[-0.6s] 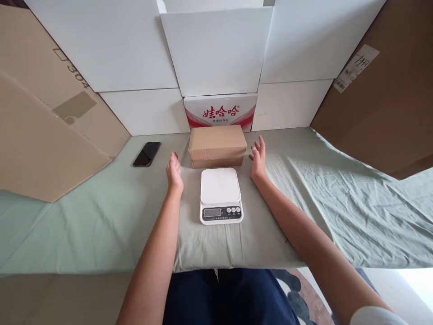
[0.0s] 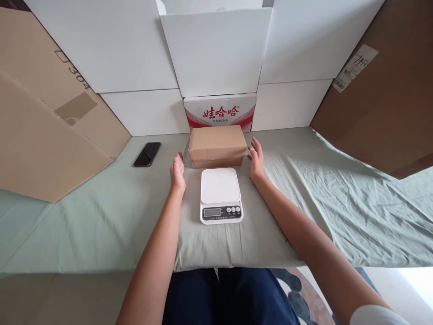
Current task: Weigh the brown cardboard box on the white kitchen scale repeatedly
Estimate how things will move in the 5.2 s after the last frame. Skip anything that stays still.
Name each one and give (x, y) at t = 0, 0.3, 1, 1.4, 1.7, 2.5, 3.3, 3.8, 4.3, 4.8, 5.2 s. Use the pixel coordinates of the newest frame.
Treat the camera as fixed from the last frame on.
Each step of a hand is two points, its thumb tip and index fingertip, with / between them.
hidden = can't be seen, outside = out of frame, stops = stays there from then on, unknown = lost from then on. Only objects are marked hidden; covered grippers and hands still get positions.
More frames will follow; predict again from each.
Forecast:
small brown cardboard box: (217, 145) (217, 145) (217, 145) (217, 145) (217, 145) (217, 145) (224, 141) (222, 172) stops
left hand: (174, 155)/(180, 150) (174, 155)/(181, 150) (176, 155)/(183, 150) (177, 155)/(183, 151) (177, 155)/(184, 151) (179, 155)/(185, 151) (185, 170)/(191, 155) (181, 211)/(186, 186) (182, 208)/(187, 184) (169, 210)/(172, 183) (176, 210)/(180, 185)
right hand: (251, 147)/(252, 138) (251, 148)/(250, 138) (250, 148)/(249, 139) (250, 148)/(251, 138) (251, 148)/(253, 137) (250, 148)/(251, 138) (257, 159)/(260, 137) (258, 196)/(263, 168) (257, 192)/(263, 165) (274, 186)/(283, 162) (266, 189)/(268, 164)

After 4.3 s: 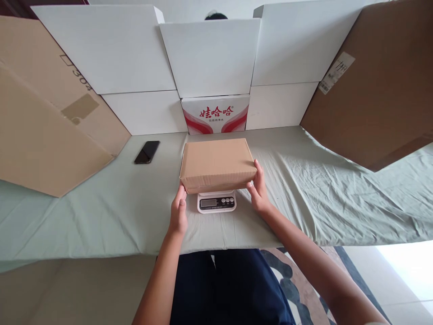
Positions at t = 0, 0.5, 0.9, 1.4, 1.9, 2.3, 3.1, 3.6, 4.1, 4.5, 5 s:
small brown cardboard box: (217, 165) (217, 165) (217, 165) (216, 150) (214, 145) (215, 145) (214, 145) (214, 140) (216, 165) stops
left hand: (182, 198)/(186, 178) (170, 199)/(172, 177) (176, 200)/(180, 179) (178, 186)/(181, 169) (195, 159)/(197, 153) (182, 157)/(180, 150) (189, 158)/(193, 152) (189, 169)/(187, 153) (184, 200)/(181, 179) (183, 200)/(182, 178) (173, 198)/(174, 178)
right hand: (248, 183)/(253, 160) (262, 178)/(270, 157) (255, 181)/(257, 159) (251, 173)/(254, 149) (235, 152)/(239, 139) (246, 148)/(252, 136) (237, 152)/(239, 140) (240, 158)/(247, 137) (244, 186)/(251, 163) (244, 185)/(249, 162) (254, 180)/(260, 159)

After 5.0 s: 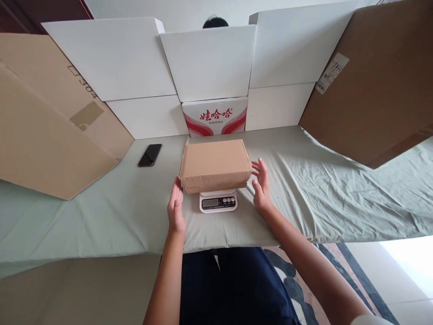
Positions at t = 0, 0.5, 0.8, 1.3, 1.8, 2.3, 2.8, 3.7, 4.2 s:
small brown cardboard box: (216, 165) (216, 165) (216, 148) (215, 146) (215, 146) (215, 147) (214, 143) (214, 164) (214, 165)
left hand: (176, 198)/(177, 179) (183, 199)/(184, 181) (185, 176)/(186, 161) (189, 157)/(193, 153) (176, 156)/(182, 152) (189, 156)/(195, 153) (187, 159)/(192, 153) (181, 196)/(183, 178) (171, 194)/(173, 176)
right hand: (254, 179)/(259, 159) (246, 184)/(250, 163) (245, 164)/(249, 146) (234, 153)/(239, 139) (244, 149)/(250, 139) (235, 154)/(239, 139) (235, 153)/(240, 136) (244, 181)/(247, 160) (261, 170)/(269, 152)

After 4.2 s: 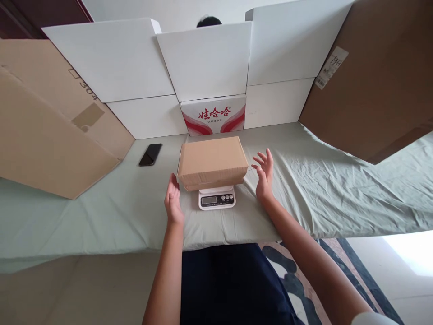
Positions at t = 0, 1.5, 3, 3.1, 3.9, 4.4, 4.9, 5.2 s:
small brown cardboard box: (212, 163) (213, 152) (212, 145) (212, 145) (211, 161) stops
left hand: (171, 192)/(172, 175) (179, 179)/(185, 164) (182, 157)/(190, 152) (184, 157)/(192, 152) (174, 197)/(180, 179) (168, 196)/(172, 175) (171, 196)/(177, 176) (177, 199)/(183, 178)
right hand: (258, 167)/(267, 149) (245, 167)/(246, 144) (238, 148)/(241, 136) (235, 150)/(237, 137) (239, 180)/(244, 155) (254, 168)/(260, 146) (248, 174)/(250, 152) (242, 179)/(247, 156)

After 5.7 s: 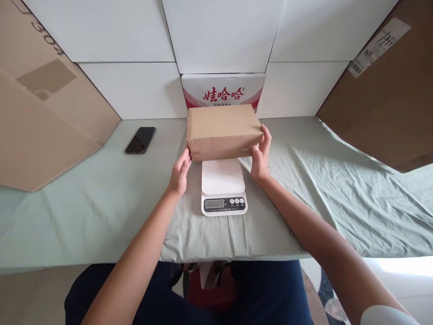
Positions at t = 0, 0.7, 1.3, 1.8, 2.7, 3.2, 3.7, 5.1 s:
small brown cardboard box: (224, 132) (222, 133) (222, 132) (222, 132) (224, 153) stops
left hand: (183, 157)/(191, 140) (182, 149)/(195, 140) (163, 146)/(175, 135) (176, 150)/(188, 138) (173, 213)/(178, 174) (172, 212)/(176, 177) (167, 209)/(172, 171) (169, 147)/(186, 136)
right hand: (255, 145)/(261, 121) (253, 142)/(254, 126) (267, 138)/(275, 124) unknown

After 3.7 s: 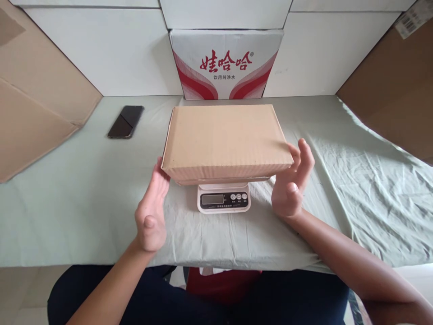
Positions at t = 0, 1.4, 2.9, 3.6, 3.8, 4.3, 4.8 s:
small brown cardboard box: (226, 144) (226, 144) (236, 146) (229, 145) (228, 145) (230, 146) (231, 135)
left hand: (149, 217)/(158, 165) (156, 132)/(180, 119) (141, 198)/(183, 163) unknown
right hand: (288, 187)/(303, 140) (262, 127)/(273, 102) (271, 183)/(293, 140) (271, 183)/(286, 139) (270, 182)/(285, 139) (281, 175)/(291, 136) (279, 161)/(291, 120)

